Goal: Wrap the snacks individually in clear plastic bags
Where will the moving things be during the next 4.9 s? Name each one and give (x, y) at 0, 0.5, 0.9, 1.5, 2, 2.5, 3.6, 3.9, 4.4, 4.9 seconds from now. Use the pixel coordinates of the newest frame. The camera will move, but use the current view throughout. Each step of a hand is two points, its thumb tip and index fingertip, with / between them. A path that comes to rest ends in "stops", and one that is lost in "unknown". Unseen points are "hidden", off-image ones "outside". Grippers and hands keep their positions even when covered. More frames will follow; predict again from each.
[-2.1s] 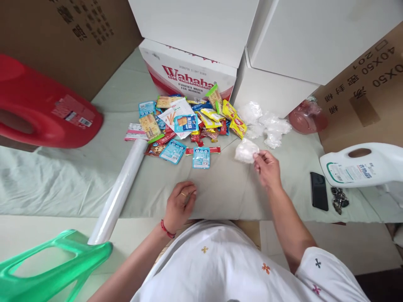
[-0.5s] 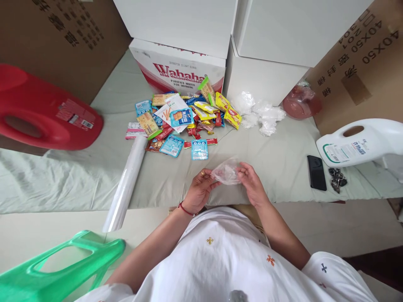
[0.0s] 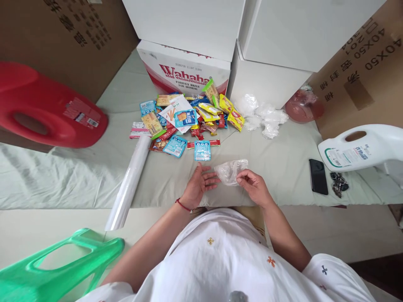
clear plastic wrap sheet: (230, 172) (226, 181) (229, 183) (231, 182) (235, 180) (237, 176) (233, 174) (233, 170) (225, 186) (222, 180)
left hand: (202, 161)/(212, 169) (220, 169)/(215, 175) (221, 172)/(220, 177) (215, 171)/(214, 176) (234, 190)/(226, 171) (226, 178)/(227, 178) (204, 168)/(199, 171) (207, 168)/(203, 171) (208, 183)/(203, 180) (196, 177)/(206, 186)
right hand: (237, 179)/(237, 180) (244, 181)/(243, 183) (241, 181)/(241, 172) (246, 174)/(246, 176) (246, 176)/(245, 177) (259, 172)/(247, 167) (264, 166)/(262, 166) (217, 190)/(225, 176) (256, 168)/(257, 172) (242, 162)/(245, 166)

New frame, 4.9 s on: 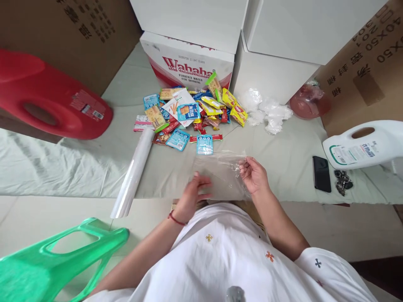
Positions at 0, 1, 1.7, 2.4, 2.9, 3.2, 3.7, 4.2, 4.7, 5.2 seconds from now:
clear plastic wrap sheet: (224, 174) (227, 173) (227, 173) (239, 174) stops
yellow wafer packet: (239, 115) (239, 115) (239, 115) (239, 115) (239, 115) (237, 112) (230, 165) (232, 169) stops
left hand: (198, 170)/(207, 180) (209, 170)/(206, 159) (223, 201)/(227, 190) (223, 181)/(218, 161) (219, 180)/(216, 159) (220, 182)/(216, 159) (220, 183)/(216, 158) (219, 183)/(216, 158) (219, 183)/(216, 158) (217, 185)/(211, 160)
right hand: (244, 157)/(247, 161) (247, 149)/(250, 151) (240, 168)/(245, 160) (275, 160)/(276, 157) (257, 138)/(256, 134) (237, 123)/(241, 110) (243, 170)/(234, 164) (232, 180)/(228, 160) (232, 180)/(226, 163) (232, 114)/(234, 101)

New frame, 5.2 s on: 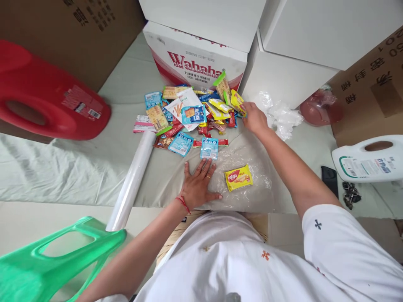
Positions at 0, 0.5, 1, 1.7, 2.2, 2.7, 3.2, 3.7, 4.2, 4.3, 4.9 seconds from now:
yellow wafer packet: (238, 102) (237, 106) (235, 179) (239, 176) (239, 176) (239, 176) (239, 176) (239, 179) stops
left hand: (221, 194)/(216, 166) (222, 194)/(216, 165) (221, 193)/(217, 164) (218, 167)/(213, 156) (217, 172)/(217, 171) (211, 175)/(211, 173) (210, 175)/(211, 175) (229, 167)/(230, 166) (223, 167)/(226, 165) (223, 168)/(226, 166) (220, 165)/(221, 164)
right hand: (240, 117)/(242, 103) (237, 122)/(237, 100) (244, 182)/(229, 171) (242, 162)/(237, 142) (245, 170)/(239, 158) (250, 168)/(245, 168) (251, 181)/(260, 169) (253, 188)/(254, 183) (252, 203)/(247, 202) (242, 217)/(235, 218) (244, 199)/(244, 192)

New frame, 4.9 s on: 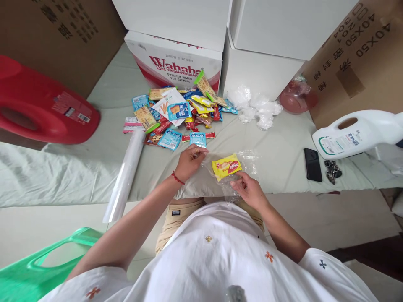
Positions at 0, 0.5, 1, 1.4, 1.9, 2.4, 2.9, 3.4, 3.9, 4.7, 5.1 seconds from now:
left hand: (206, 153)/(208, 153) (206, 155)/(209, 156) (205, 153)/(208, 153) (204, 153)/(208, 153) (208, 159)/(214, 158) (208, 174)/(218, 175) (203, 183)/(213, 183) (199, 191)/(215, 184) (212, 199)/(216, 198) (202, 181)/(201, 184) (199, 191)/(193, 189)
right hand: (231, 182)/(232, 177) (205, 213)/(201, 213) (234, 176)/(222, 162) (233, 172)/(221, 158) (238, 157)/(232, 140) (245, 162)/(238, 161) (255, 170)/(245, 168) (228, 172)/(219, 168) stops

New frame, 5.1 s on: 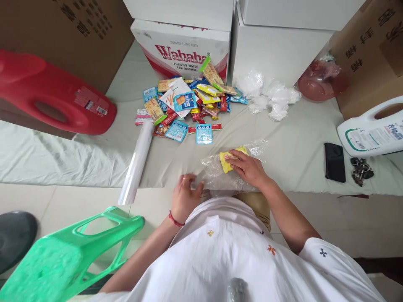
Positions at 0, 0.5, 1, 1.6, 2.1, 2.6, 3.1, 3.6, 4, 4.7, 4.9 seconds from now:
clear plastic wrap sheet: (229, 168) (229, 166) (229, 167) (238, 163) (231, 166) (238, 164) (247, 167) (249, 167) (248, 167) (242, 165) (240, 164)
left hand: (203, 183)/(198, 180) (203, 170)/(201, 169) (212, 162)/(205, 152) (231, 168)/(240, 158) (209, 176)/(206, 180) (228, 169)/(239, 159) (231, 169)/(240, 163) (231, 170)/(239, 165) (231, 170)/(239, 165) (230, 166)/(238, 163) (226, 165)/(237, 163)
right hand: (233, 164)/(225, 161) (234, 164)/(225, 161) (233, 164)/(225, 161) (234, 164)/(230, 146) (234, 169)/(228, 160) (232, 168)/(226, 162) (266, 155)/(272, 141) (268, 148)/(269, 147) (266, 148)/(267, 143) (252, 188)/(246, 187) (254, 172)/(246, 172)

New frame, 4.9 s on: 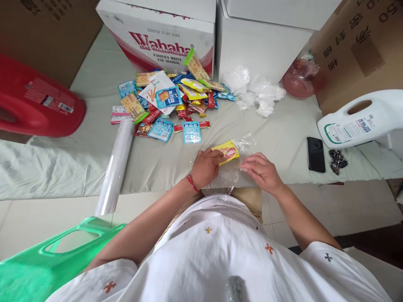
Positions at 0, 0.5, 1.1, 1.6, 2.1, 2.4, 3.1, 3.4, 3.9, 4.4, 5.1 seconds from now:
clear plastic wrap sheet: (230, 162) (223, 155) (217, 155) (226, 152) (229, 151) (230, 151) (231, 152) (229, 151) (219, 154) (220, 155) (215, 156)
yellow wafer packet: (227, 153) (220, 155) (220, 152) (226, 152) (227, 153) (227, 152) (228, 152) (227, 152) (221, 153) (222, 154) (217, 155)
left hand: (217, 164)/(228, 161) (203, 156)/(212, 155) (176, 167)/(177, 164) (222, 154)/(223, 142) (222, 155)/(222, 143) (222, 155)/(222, 143) (222, 155)/(224, 143) (222, 156)/(226, 146) (223, 156)/(225, 148) (206, 153)/(211, 142) (198, 160)/(198, 160)
right hand: (244, 169)/(237, 169) (222, 141)/(221, 144) (223, 140)/(221, 143) (231, 134)/(230, 135) (260, 134)/(260, 132) (249, 159)/(246, 142) (246, 144)/(251, 140) (246, 139)/(250, 140) (226, 146)/(227, 149) (212, 166)/(211, 151) (225, 159)/(225, 146)

